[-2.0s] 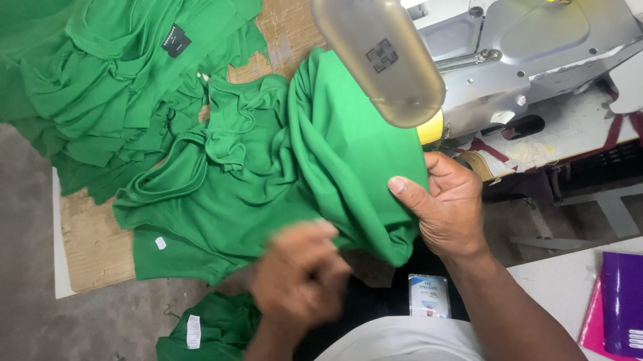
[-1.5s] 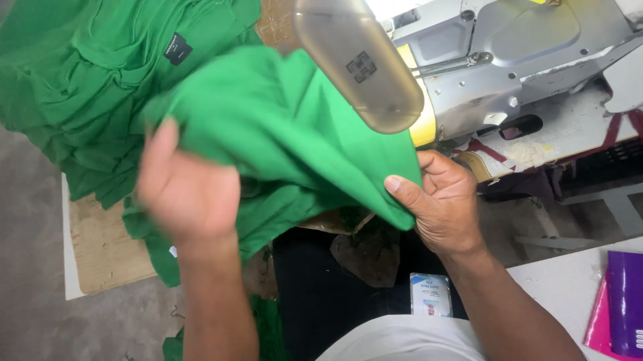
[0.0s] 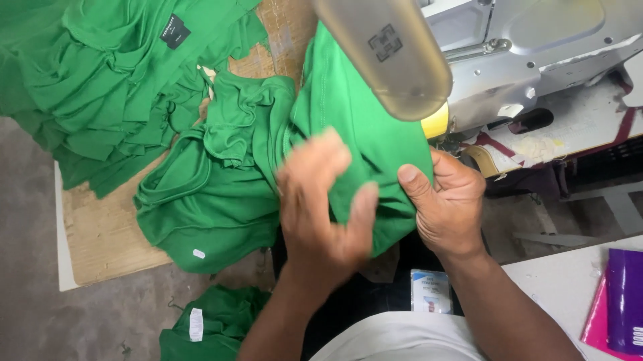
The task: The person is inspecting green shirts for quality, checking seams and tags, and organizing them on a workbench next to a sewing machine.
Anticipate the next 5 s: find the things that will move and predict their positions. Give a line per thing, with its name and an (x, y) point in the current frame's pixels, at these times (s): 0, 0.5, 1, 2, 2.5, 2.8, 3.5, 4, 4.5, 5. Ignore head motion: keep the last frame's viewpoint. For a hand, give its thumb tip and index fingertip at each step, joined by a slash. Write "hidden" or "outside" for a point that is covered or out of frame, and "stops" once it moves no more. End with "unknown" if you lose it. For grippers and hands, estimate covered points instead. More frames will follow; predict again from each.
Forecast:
green T-shirt: (286, 160) (302, 151) (304, 160) (288, 163) (290, 156) (286, 151) (327, 168) (342, 173) (333, 163) (325, 162)
left hand: (370, 187)/(343, 157) (236, 12)/outside (284, 83)/(295, 73) (315, 264)/(314, 261) (334, 205)/(315, 194) (385, 182)/(410, 156) (347, 80)/(354, 54) (353, 85)/(356, 93) (346, 56)/(346, 66) (350, 61)/(342, 57)
right hand: (402, 169)/(398, 149) (391, 163)/(393, 151) (387, 162)/(392, 153) (392, 158)/(393, 147) (399, 167)/(395, 161) (409, 180)/(401, 169) (409, 151)/(407, 157) (406, 147)/(404, 152) (402, 147)/(402, 154) (400, 178)/(400, 171)

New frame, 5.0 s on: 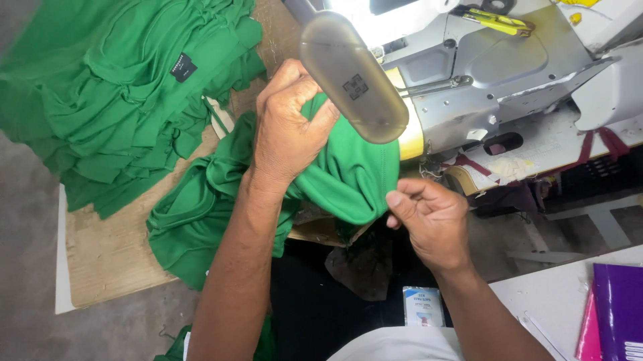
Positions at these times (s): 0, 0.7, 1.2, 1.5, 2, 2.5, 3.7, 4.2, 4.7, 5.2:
green T-shirt: (321, 180) (287, 186) (258, 196) (268, 197) (255, 206) (275, 200) (330, 234) (354, 272) (350, 281) (350, 283)
left hand: (343, 93)/(335, 89) (253, 130)/(256, 136) (356, 232)/(348, 233) (316, 239)/(299, 239) (320, 164)/(278, 145) (292, 222)/(295, 224) (128, 297)/(120, 278) (115, 356)/(125, 332) (160, 310)/(176, 303) (184, 314)/(195, 303)
right hand: (390, 195)/(390, 189) (408, 212)/(404, 202) (369, 230)/(374, 200) (388, 241)/(390, 236) (372, 259)/(372, 240) (380, 245)/(385, 237) (552, 211)/(533, 198) (555, 186)/(562, 178) (507, 186)/(506, 215) (476, 198)/(467, 215)

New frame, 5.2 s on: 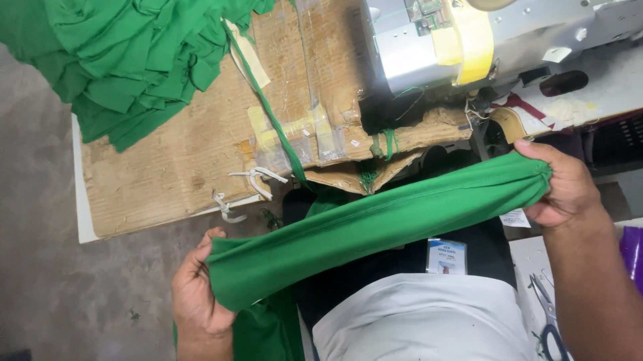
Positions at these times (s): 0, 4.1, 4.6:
green T-shirt: (377, 226) outside outside
right hand: (520, 144)/(508, 163) (389, 184)/(386, 183) (389, 178)/(389, 182)

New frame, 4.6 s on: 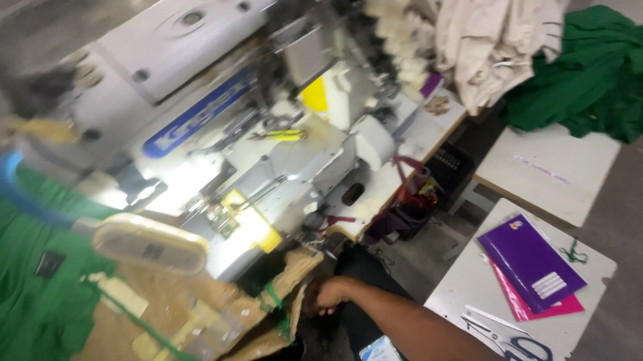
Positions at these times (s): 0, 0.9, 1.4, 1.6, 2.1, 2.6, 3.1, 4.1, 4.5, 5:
green T-shirt: (30, 251) (30, 251) (48, 270) (89, 328) (93, 317) (159, 294) (162, 293) (157, 280) (241, 278) (222, 296)
right hand: (305, 310)/(309, 312) (312, 302)/(313, 304) (312, 300)/(313, 301) (312, 309)/(315, 305) (306, 340)/(306, 334) (337, 334)/(330, 329) outside/(285, 355) (165, 357)/(158, 356) (311, 301)/(307, 290) (310, 334)/(308, 322)

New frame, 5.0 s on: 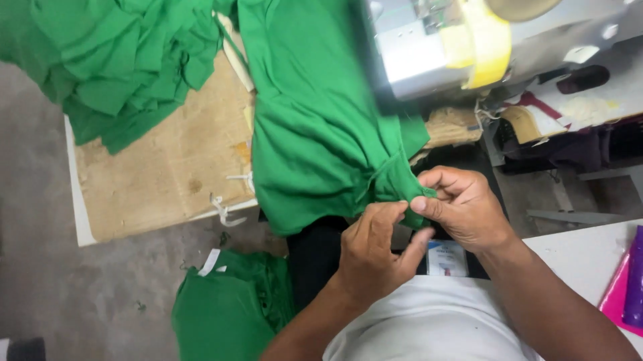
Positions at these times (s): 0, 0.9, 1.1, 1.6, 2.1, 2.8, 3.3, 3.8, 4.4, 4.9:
green T-shirt: (321, 115) (327, 125) (324, 124) (325, 123) (326, 133) (318, 107) (325, 94) (323, 99) (313, 97) (319, 85)
left hand: (421, 227)/(404, 208) (404, 215)/(413, 215) (403, 215)/(409, 215) (390, 220)/(396, 213) (346, 223)/(348, 226) (349, 217)/(338, 196) (360, 196)/(353, 187) (374, 199)/(370, 193) (346, 201)/(359, 192) (328, 199)/(336, 188)
right hand: (415, 204)/(415, 192) (409, 216)/(404, 200) (423, 201)/(413, 199) (427, 195)/(420, 182) (431, 208)/(418, 188) (443, 183)/(436, 192) (429, 189)/(425, 203) (393, 207)/(400, 181) (421, 185)/(408, 174) (422, 189)/(405, 179)

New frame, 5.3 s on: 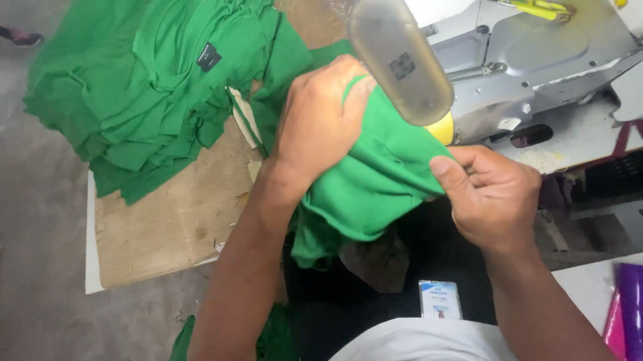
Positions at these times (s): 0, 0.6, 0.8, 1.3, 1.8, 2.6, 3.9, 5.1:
green T-shirt: (362, 165) (349, 152) (351, 150) (338, 145) (296, 161) (274, 149) (288, 117) (312, 139)
left hand: (363, 85)/(365, 81) (375, 49)/(372, 48) (379, 42)/(371, 41) (330, 206)/(274, 165) (153, 179)/(146, 154) (385, 186)/(365, 180) (351, 155)/(353, 177) (392, 184)/(399, 223)
right hand: (435, 162)/(431, 163) (423, 135)/(427, 153) (420, 127)/(423, 150) (416, 143)/(425, 127) (402, 209)/(413, 209) (388, 200)/(391, 191) (403, 183)/(401, 185) (412, 181)/(397, 187)

